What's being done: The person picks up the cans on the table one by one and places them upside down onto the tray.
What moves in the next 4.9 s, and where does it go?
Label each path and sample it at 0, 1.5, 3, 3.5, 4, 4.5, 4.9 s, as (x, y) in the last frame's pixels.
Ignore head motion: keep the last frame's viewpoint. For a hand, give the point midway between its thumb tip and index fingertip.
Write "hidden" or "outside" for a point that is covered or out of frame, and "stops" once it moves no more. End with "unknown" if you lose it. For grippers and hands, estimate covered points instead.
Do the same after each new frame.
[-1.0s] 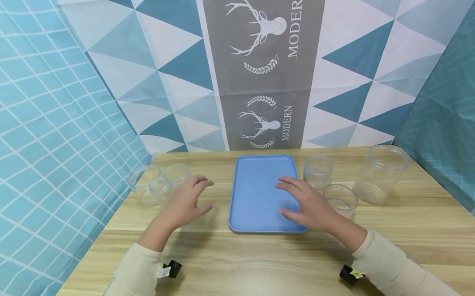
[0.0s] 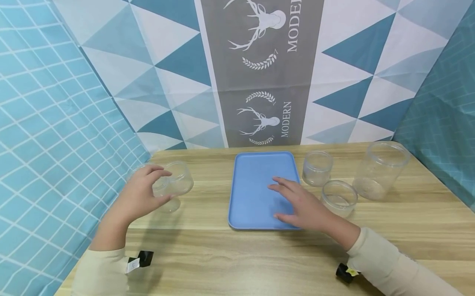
tall narrow clear plastic can: (166, 195) (163, 194) (178, 190) (193, 187) (204, 183) (213, 180) (223, 178)
left hand: (165, 186) (158, 182) (171, 182) (187, 180) (197, 178) (206, 176) (214, 176)
right hand: (267, 203) (252, 207) (256, 205) (259, 201) (262, 199) (265, 195) (270, 190)

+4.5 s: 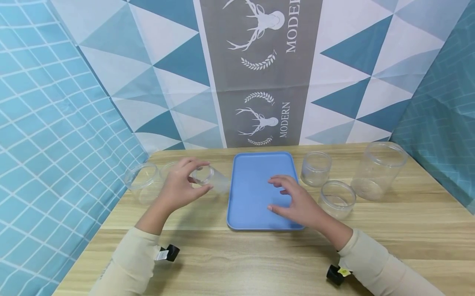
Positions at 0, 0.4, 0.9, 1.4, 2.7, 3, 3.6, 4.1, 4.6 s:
tall narrow clear plastic can: (212, 180) (222, 178) (233, 177) (247, 179) (264, 180) (266, 181) (271, 175) (277, 161) (278, 150)
left hand: (205, 177) (213, 176) (223, 177) (235, 179) (246, 179) (247, 177) (244, 176) (234, 181) (229, 189)
right hand: (264, 196) (270, 190) (275, 186) (279, 182) (279, 177) (280, 177) (287, 173) (295, 163) (296, 153)

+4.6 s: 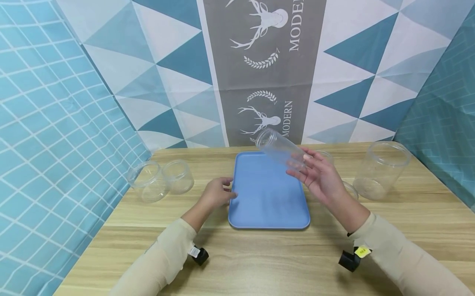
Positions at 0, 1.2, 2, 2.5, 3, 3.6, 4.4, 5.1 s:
tall narrow clear plastic can: (281, 149) (272, 147) (262, 146) (260, 152) (256, 151) (254, 150) stops
right hand: (298, 152) (288, 142) (272, 138) (264, 140) (253, 138) (245, 140) (244, 143) (255, 143)

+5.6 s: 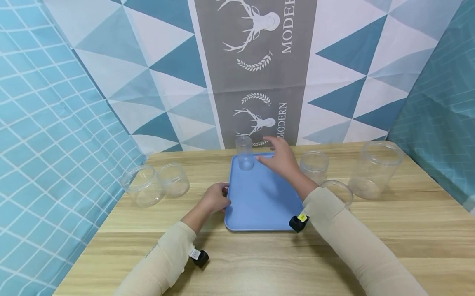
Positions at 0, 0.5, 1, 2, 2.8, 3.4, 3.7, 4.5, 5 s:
short wide clear plastic can: (338, 196) (338, 196) (338, 196) (338, 196) (331, 200) (331, 201) (330, 201) (326, 201) (323, 195)
left hand: (223, 195) (223, 195) (226, 192) (235, 185) (245, 188) (253, 189) stops
right hand: (256, 147) (261, 155) (277, 164) (321, 177) (322, 199) (322, 201) (323, 201) (320, 200) (317, 195)

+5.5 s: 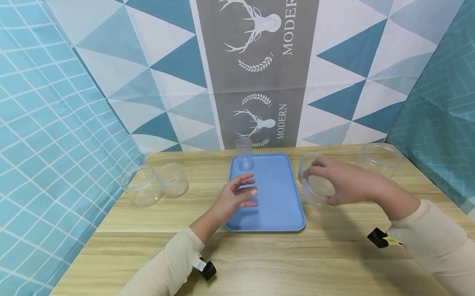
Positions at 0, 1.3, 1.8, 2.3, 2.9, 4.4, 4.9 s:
short wide clear plastic can: (318, 190) (296, 180) (289, 180) (279, 184) (273, 185) (256, 176) (255, 170)
left hand: (251, 184) (255, 181) (260, 184) (262, 183) (258, 183) (242, 170) (240, 163)
right hand: (313, 191) (293, 181) (288, 181) (279, 184) (275, 186) (293, 187) (295, 193)

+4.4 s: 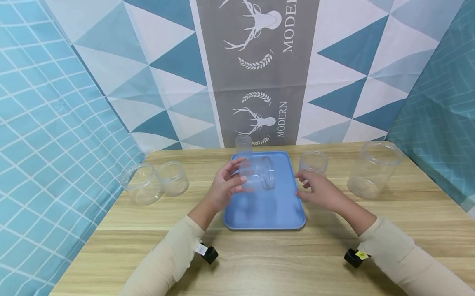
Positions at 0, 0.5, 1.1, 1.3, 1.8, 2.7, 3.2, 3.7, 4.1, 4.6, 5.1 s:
short wide clear plastic can: (256, 174) (254, 168) (257, 167) (258, 167) (265, 165) (273, 164) stops
left hand: (242, 169) (240, 162) (244, 159) (247, 158) (257, 160) (271, 158) (276, 157) stops
right hand: (293, 185) (295, 191) (293, 195) stops

